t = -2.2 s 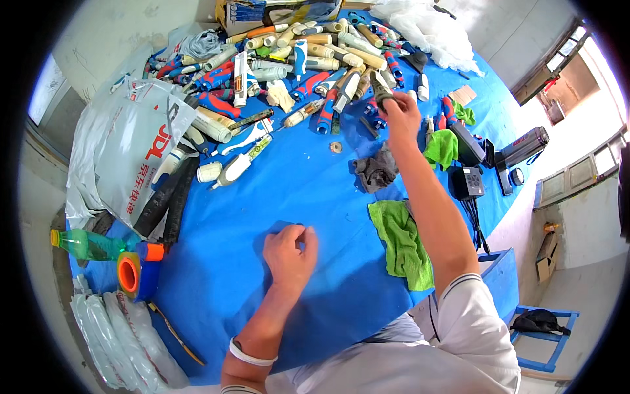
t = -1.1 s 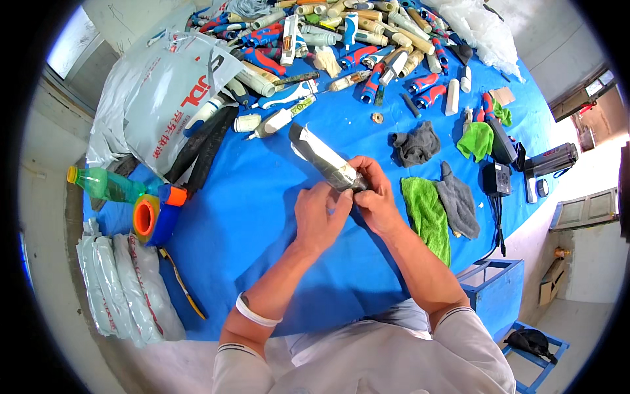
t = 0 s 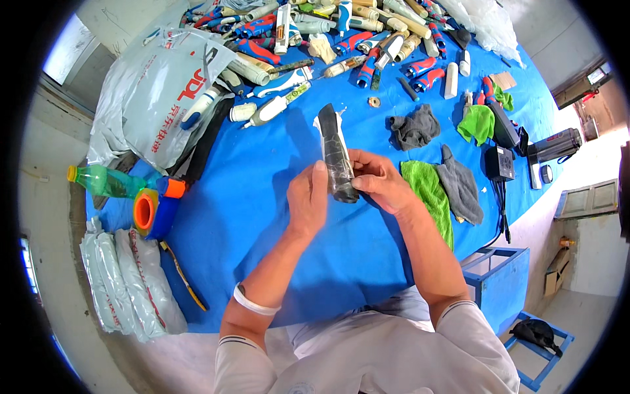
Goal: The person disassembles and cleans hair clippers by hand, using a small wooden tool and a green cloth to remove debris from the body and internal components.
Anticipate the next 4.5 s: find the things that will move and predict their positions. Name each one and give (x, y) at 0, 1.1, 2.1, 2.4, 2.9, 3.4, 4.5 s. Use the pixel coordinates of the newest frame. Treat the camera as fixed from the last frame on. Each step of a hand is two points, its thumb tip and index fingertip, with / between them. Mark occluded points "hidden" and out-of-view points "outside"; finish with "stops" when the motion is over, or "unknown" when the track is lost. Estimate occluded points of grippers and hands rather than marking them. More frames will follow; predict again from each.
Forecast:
black and white tape-wrapped hair clipper: (336, 155) (322, 206) (358, 220) stops
left hand: (318, 163)/(334, 173) (323, 216)/(327, 212) (336, 223)/(331, 224) (337, 225)/(331, 227) (340, 227)/(337, 230) (343, 220)/(336, 224) (334, 229)/(327, 230)
right hand: (357, 184)/(334, 156) (338, 216)/(321, 200) (359, 172)/(350, 172) (396, 153)/(386, 152) (300, 247)/(307, 240) (194, 290)/(199, 280) (334, 298)/(331, 297)

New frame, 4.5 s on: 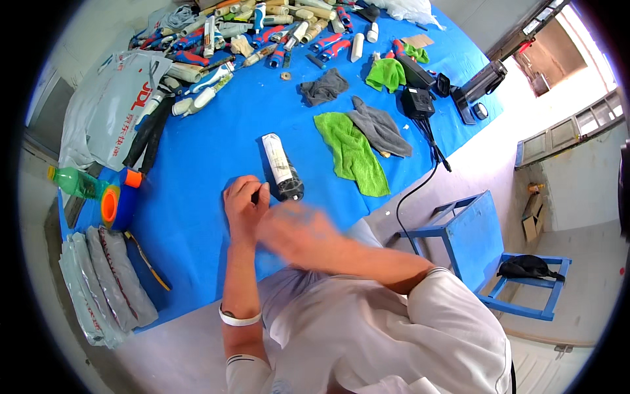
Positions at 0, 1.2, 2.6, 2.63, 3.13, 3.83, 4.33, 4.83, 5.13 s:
black and white tape-wrapped hair clipper: (282, 167) (282, 167) (260, 172) (260, 172) (265, 174) (266, 173) (267, 175) (263, 179) (256, 183)
small wooden-handled blade tool: hidden (373, 133) (271, 147) (271, 148) (271, 158) (272, 154) (270, 159) (271, 165) (267, 170)
left hand: (266, 186)/(260, 189) (262, 184)/(256, 187) (264, 185)/(259, 191) (264, 185)/(259, 191) (264, 184)/(258, 190) (265, 185)/(260, 192) (266, 185)/(260, 190) (253, 185)/(249, 192) (234, 165)/(233, 181)
right hand: (271, 239)/(265, 236) (379, 138)/(386, 139) (279, 158)/(276, 160) (279, 159)/(277, 160) (281, 163)/(280, 154) (281, 158)/(275, 151) (283, 166)/(278, 158) (280, 171)/(277, 164) (276, 175)/(270, 163)

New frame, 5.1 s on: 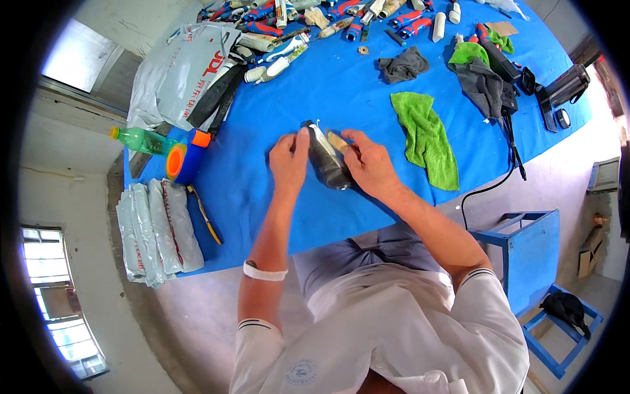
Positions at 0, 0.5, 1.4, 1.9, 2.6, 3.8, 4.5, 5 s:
black and white tape-wrapped hair clipper: (327, 156) (335, 154) (337, 154) (339, 156) (340, 161) (342, 164) stops
small wooden-handled blade tool: (340, 144) (342, 139) (343, 136) (344, 141) (349, 149) (355, 158) (366, 174) (366, 176)
left hand: (307, 135)/(304, 150) (318, 136)/(313, 146) (324, 141)/(317, 145) (325, 147)/(317, 149) (326, 151)/(319, 153) (334, 154)/(322, 157) (334, 156)/(322, 159) (339, 159)/(324, 161)
right hand: (347, 150)/(344, 137) (351, 147)/(347, 134) (352, 143)/(345, 132) (351, 145)/(344, 136) (358, 153)/(349, 144) (363, 161)/(356, 158) (377, 179)/(369, 172) (375, 182)/(367, 172)

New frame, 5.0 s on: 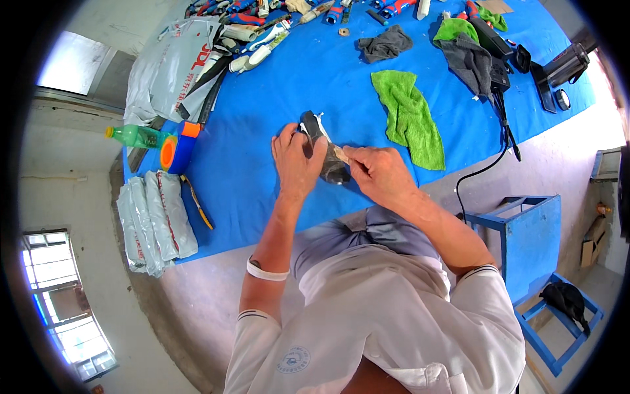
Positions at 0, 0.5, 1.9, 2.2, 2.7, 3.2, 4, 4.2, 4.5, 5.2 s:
black and white tape-wrapped hair clipper: (325, 149) (326, 149) (327, 148) (328, 149) (330, 155) (334, 160) stops
small wooden-handled blade tool: (345, 157) (345, 157) (350, 165) (352, 171) (356, 184) (358, 196) (414, 105) stops
left hand: (321, 141)/(306, 144) (321, 140)/(308, 145) (327, 141)/(312, 149) (328, 142)/(312, 148) (331, 148)/(315, 155) (334, 151)/(317, 160) (318, 154)/(317, 155) (319, 156)/(319, 154) stops
right hand: (353, 162)/(345, 153) (355, 164)/(349, 157) (359, 172)/(352, 161) (362, 176)/(355, 166) (369, 189)/(362, 180) (368, 202)/(362, 191) (411, 101)/(413, 96) (360, 177)/(364, 178) (350, 184)/(354, 191) (349, 182)/(354, 191)

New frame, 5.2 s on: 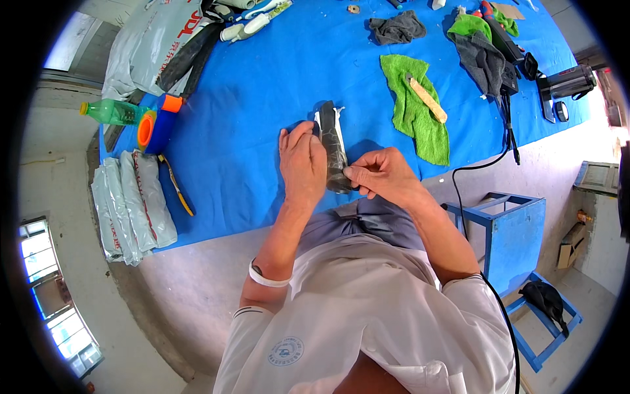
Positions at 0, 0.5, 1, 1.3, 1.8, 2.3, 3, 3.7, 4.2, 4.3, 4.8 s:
left hand: (314, 140)/(315, 132) (315, 140)/(316, 134) (315, 141)/(318, 142) (316, 139)/(318, 140) (331, 145)/(319, 143) (333, 150)/(320, 144) (332, 149)/(321, 143) stops
right hand: (349, 170)/(353, 179) (354, 181)/(348, 168) (354, 174)/(356, 171) (357, 171)/(358, 167) (354, 180)/(351, 169) (356, 167)/(358, 166) (354, 165)/(357, 164) (348, 162)/(357, 161) (346, 154)/(354, 160) (343, 152)/(352, 156) (348, 144)/(353, 155)

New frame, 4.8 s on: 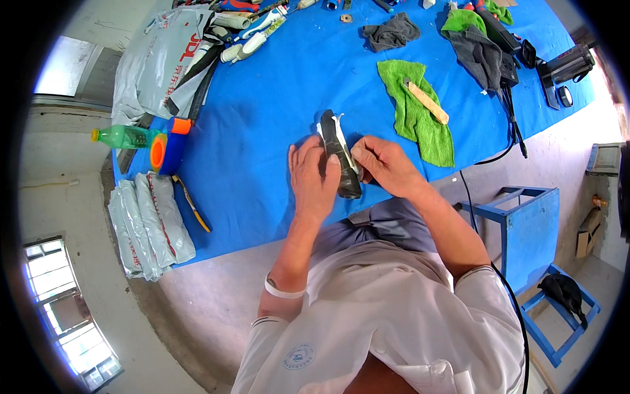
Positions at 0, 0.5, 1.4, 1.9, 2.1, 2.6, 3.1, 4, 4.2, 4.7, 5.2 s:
black and white tape-wrapped hair clipper: (339, 155) (341, 154) (340, 154) (340, 155) (340, 155) (339, 155) (339, 155) (340, 157) (342, 158) (338, 159) (326, 151)
left hand: (335, 160)/(325, 152) (335, 159)/(326, 151) (336, 159)/(327, 153) (335, 160)/(327, 153) (335, 159)/(327, 153) (333, 158)/(326, 153) (334, 158)/(326, 154) (333, 159)/(326, 156) (336, 159)/(327, 157) (337, 166)/(327, 161) (324, 150)/(325, 134)
right hand: (354, 153)/(359, 164) (339, 133)/(348, 143) (337, 132)/(345, 141) (338, 137)/(343, 141) (338, 138)/(342, 142) (337, 137)/(343, 142) (336, 138)/(344, 142) (339, 142)/(342, 144) (341, 144)/(345, 145) (342, 145)/(337, 144) (334, 149)/(318, 137)

